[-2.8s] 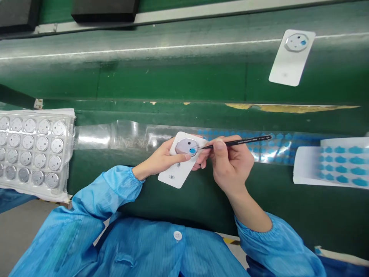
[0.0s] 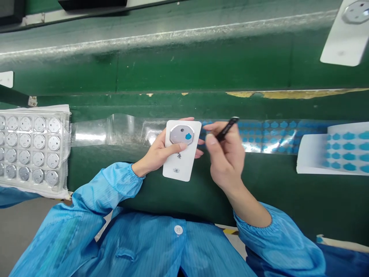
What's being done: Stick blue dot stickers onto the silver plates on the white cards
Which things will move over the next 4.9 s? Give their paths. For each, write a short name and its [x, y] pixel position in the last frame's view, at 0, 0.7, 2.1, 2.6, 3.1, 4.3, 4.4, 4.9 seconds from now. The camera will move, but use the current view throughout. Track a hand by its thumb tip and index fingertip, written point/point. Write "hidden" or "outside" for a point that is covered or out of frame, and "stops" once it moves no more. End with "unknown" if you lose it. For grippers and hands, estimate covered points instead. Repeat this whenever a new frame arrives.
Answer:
white card with silver plate: [182, 150] [189, 155] [188, 158] [185, 155] [182, 152] [181, 152] [182, 128] [182, 33]
black tweezers: [224, 132] [216, 135] [210, 137] [213, 135] hidden [241, 132] [243, 129] [253, 122]
blue dot sticker: [189, 136] hidden hidden [192, 138] [189, 135] [192, 133] [187, 105] [191, 13]
left hand: [191, 145]/[190, 119] [194, 161]/[195, 123] [194, 158]/[195, 136] [191, 155]/[190, 136] [190, 150]/[194, 132] [192, 140]/[183, 125] [187, 117]/[177, 102] [162, 33]/[143, 0]
right hand: [209, 136]/[204, 133] [196, 142]/[199, 147] [195, 141]/[200, 150] [204, 140]/[197, 148] unknown

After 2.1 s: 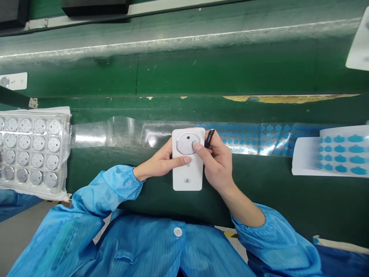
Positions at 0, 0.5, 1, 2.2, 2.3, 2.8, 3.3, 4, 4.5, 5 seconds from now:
white card with silver plate: [188, 159] [185, 157] [182, 154] [181, 154] [182, 130] [182, 43] stops
black tweezers: [209, 139] [211, 137] hidden [239, 134] [240, 132] [249, 125] [212, 118] [218, 122] stops
blue dot sticker: hidden [191, 140] [188, 137] [191, 135] [186, 108] [191, 25] stops
left hand: [193, 159]/[194, 139] [191, 157]/[189, 138] [189, 152]/[193, 135] [191, 142]/[183, 128] [186, 120]/[177, 105] [163, 41]/[146, 11] [179, 149]/[182, 149] [203, 155]/[196, 153] [206, 158]/[194, 157] [203, 156]/[196, 156]
right hand: [194, 143]/[199, 152] [203, 143]/[196, 150] unknown

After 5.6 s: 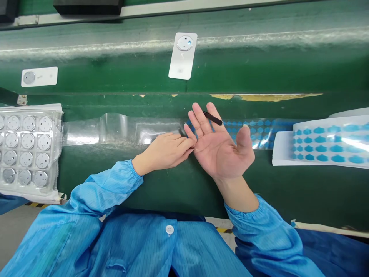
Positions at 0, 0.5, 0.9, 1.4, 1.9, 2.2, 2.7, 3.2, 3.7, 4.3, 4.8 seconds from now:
black tweezers: [209, 116] [208, 117] [199, 127] [208, 120] [203, 123] [199, 125] [199, 125] [206, 123] [201, 125] [212, 120] [205, 125]
left hand: [191, 149]/[188, 148] [184, 145]/[183, 152] [191, 152]/[187, 155] [191, 152]/[186, 155] [184, 150]/[182, 154] [187, 152]/[185, 156] [190, 153]/[186, 158] [189, 153]/[188, 152] stops
right hand: [247, 123]/[209, 101] [240, 128]/[208, 100] [224, 135]/[202, 104] [240, 131]/[209, 99] [235, 135]/[206, 102] [226, 136]/[200, 104] [229, 136]/[201, 103] [242, 135]/[208, 100] [225, 138]/[200, 104] [244, 140]/[211, 101] [228, 140]/[203, 105]

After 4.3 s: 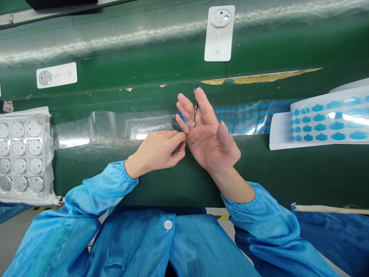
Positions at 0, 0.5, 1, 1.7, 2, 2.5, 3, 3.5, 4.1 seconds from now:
black tweezers: [195, 109] [188, 114] [188, 114] [191, 111] [186, 113] [185, 114] [188, 111] [195, 109] [244, 106]
left hand: [181, 145]/[179, 148] [182, 145]/[182, 147] [179, 145]/[177, 152] [183, 144]/[183, 146] [181, 144]/[180, 147] [182, 145]/[179, 151] [180, 148]/[180, 151] [186, 145]/[187, 147] [145, 110]/[150, 95]
right hand: [227, 126]/[194, 88] [211, 128]/[186, 93] [214, 130]/[187, 92] [214, 133]/[189, 90] [208, 136]/[185, 93] [201, 141]/[181, 96] [210, 139]/[186, 93] [197, 140]/[195, 86] [245, 96]/[215, 110]

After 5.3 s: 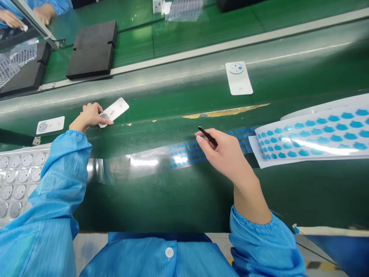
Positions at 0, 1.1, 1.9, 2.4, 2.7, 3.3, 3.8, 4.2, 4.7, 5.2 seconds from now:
white card with silver plate: [114, 112] [147, 146] [127, 154] [132, 155] [135, 160] [149, 172] stops
black tweezers: [209, 138] [199, 199] [179, 149] [177, 151] [182, 148] [186, 148] stops
left hand: [113, 124]/[101, 113] [148, 146]/[149, 143] [136, 141]/[145, 136] [145, 149]/[148, 142] [152, 158]/[158, 153] [166, 169]/[168, 159] stops
right hand: [199, 138]/[195, 139] [199, 192]/[180, 180] [170, 151]/[173, 155] [169, 155]/[172, 159] [175, 149]/[177, 155] [175, 149]/[176, 155] [172, 150]/[175, 156] stops

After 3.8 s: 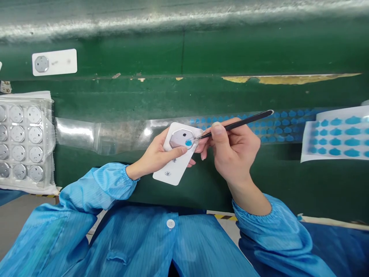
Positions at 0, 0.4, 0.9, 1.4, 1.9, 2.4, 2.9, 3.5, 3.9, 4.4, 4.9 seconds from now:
white card with silver plate: [178, 153] [176, 154] [177, 154] [177, 153] [177, 154] [175, 157] [173, 157] [162, 143] [217, 65] outside outside
white card with silver plate: [55, 62] [55, 62] [55, 62] [55, 62] [55, 62] [55, 62] [55, 62] [55, 62] [55, 62] [94, 67] [72, 30]
black tweezers: [234, 125] [234, 126] [234, 126] [235, 127] [235, 129] [260, 136] [253, 132] [199, 158] [251, 94] [277, 52] [218, 101]
blue dot sticker: [189, 143] [187, 144] [187, 144] [187, 143] [187, 142] hidden hidden hidden [230, 16] outside outside
left hand: [193, 148]/[188, 134] [193, 150]/[188, 136] [194, 150]/[188, 136] [193, 148]/[188, 135] [193, 147]/[187, 136] [190, 141]/[182, 137] [187, 139]/[184, 137] [169, 123]/[167, 121] [114, 80]/[107, 50] [101, 75]/[65, 58] unknown
right hand: [213, 125]/[209, 133] [213, 125]/[209, 134] [213, 126]/[209, 135] [213, 127]/[209, 135] [211, 128]/[207, 135] [237, 134]/[223, 142] [237, 132]/[220, 140] [180, 153]/[182, 157] [218, 93]/[219, 107] [256, 62]/[247, 68] [202, 105]/[198, 110]

